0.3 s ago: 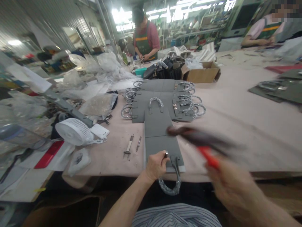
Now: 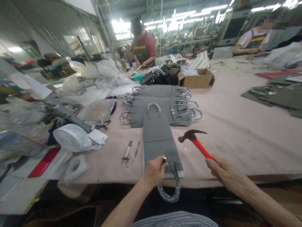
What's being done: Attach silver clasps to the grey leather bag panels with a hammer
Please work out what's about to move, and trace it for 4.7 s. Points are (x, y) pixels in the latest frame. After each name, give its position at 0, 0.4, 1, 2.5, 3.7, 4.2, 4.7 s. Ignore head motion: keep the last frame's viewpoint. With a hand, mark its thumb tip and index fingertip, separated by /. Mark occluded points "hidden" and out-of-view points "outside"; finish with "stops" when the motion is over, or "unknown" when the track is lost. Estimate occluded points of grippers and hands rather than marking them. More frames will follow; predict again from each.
claw hammer with orange and black handle: (203, 149) (201, 156) (201, 156) (201, 156) (200, 158) (196, 161) (192, 172)
flat dark steel punch: (164, 160) (164, 160) (131, 143) (132, 149) stops
thin round steel punch: (137, 149) (137, 149) (137, 149) (156, 156) (161, 158) (162, 159) (163, 162)
left hand: (165, 163)/(166, 163) (166, 163)/(168, 161) (130, 146)/(130, 146) (160, 155)/(161, 159) (162, 159)/(165, 162) stops
right hand: (206, 159)/(213, 172) (179, 161)/(179, 150) (170, 165)/(166, 155) (170, 166)/(166, 155) (204, 168)/(205, 168) (196, 167)/(201, 175) (196, 178)/(205, 186)

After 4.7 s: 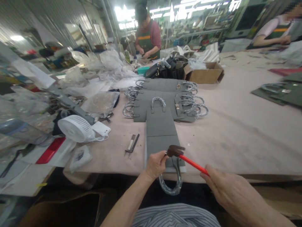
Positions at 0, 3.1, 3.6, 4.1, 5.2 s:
claw hammer with orange and black handle: (196, 166) hidden hidden (203, 153) (203, 153)
grey leather bag panel with handles: (161, 135) outside hidden hidden hidden
grey leather bag panel with handles: (162, 98) (162, 98) (162, 98) (162, 98) (154, 106)
thin round steel punch: (166, 154) hidden (138, 144) stops
left hand: (166, 154)/(168, 155) outside unknown
right hand: (200, 172)/(208, 179) (54, 210)/(59, 200) (131, 163)/(132, 158) (172, 151)/(171, 145) (195, 89)/(195, 93)

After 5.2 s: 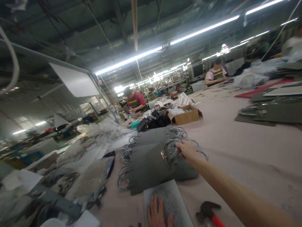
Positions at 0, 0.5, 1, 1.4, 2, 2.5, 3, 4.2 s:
grey leather bag panel with handles: (149, 165) (157, 222) (164, 220) (170, 216) (171, 216) (169, 213) (166, 216) (164, 216)
right hand: (176, 144)/(177, 147) outside outside outside outside outside outside outside/(170, 226)

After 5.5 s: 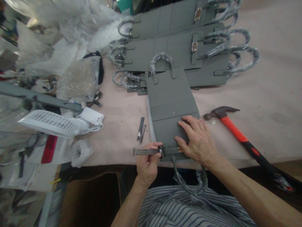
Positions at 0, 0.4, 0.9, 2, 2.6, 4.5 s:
two-pronged metal punch: (147, 151) (152, 151) (148, 146) (147, 149) (148, 142) (156, 155)
left hand: (158, 153)/(158, 149) (161, 152)/(163, 151) (159, 150)/(158, 148) (158, 152)/(158, 150) (157, 148)/(158, 146) (164, 155)/(166, 154)
right hand: (178, 136)/(179, 123) (178, 136)/(179, 123) (177, 136)/(178, 123) (175, 165)/(167, 160) (174, 165)/(165, 159) (244, 150)/(248, 144)

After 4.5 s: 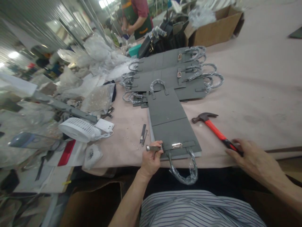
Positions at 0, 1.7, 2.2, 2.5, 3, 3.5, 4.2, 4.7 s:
claw hammer with orange and black handle: (218, 134) hidden (232, 126) stops
two-pronged metal punch: (154, 148) hidden (163, 143) (157, 145) (150, 148) (170, 136) (179, 137) (184, 139)

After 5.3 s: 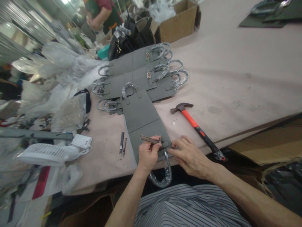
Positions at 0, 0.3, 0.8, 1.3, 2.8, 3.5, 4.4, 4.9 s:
claw hammer with orange and black handle: (194, 124) (194, 124) (194, 124) (194, 124) (201, 147) (207, 159) (197, 128) (197, 128)
two-pronged metal punch: (151, 140) (150, 140) (151, 139) (156, 143) (161, 145) (161, 146) (164, 142) (100, 142)
left hand: (159, 143)/(160, 141) (159, 143)/(160, 140) (159, 143)/(160, 141) (161, 144)/(163, 143) (165, 147)/(167, 148) (165, 146)/(168, 146) (167, 145)/(169, 144) (110, 144)/(111, 150)
right hand: (179, 156)/(168, 153) (178, 155)/(167, 152) (178, 153)/(166, 151) (178, 155)/(167, 149) (203, 149)/(207, 158) (226, 181)/(232, 180) (174, 144)/(170, 139) (172, 149)/(164, 143)

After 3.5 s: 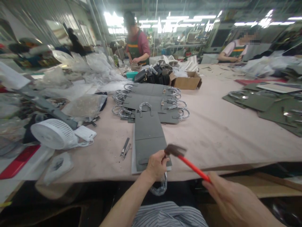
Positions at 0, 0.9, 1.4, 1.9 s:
claw hammer with orange and black handle: (198, 172) (191, 152) stops
two-pronged metal punch: (167, 155) (170, 152) (115, 138) (104, 151)
left hand: (166, 158)/(169, 159) (168, 158)/(170, 157) (118, 143)/(116, 150) (146, 162)/(145, 161)
right hand: (210, 188)/(213, 190) (173, 158)/(170, 154) (169, 164)/(165, 156) (164, 159)/(161, 160)

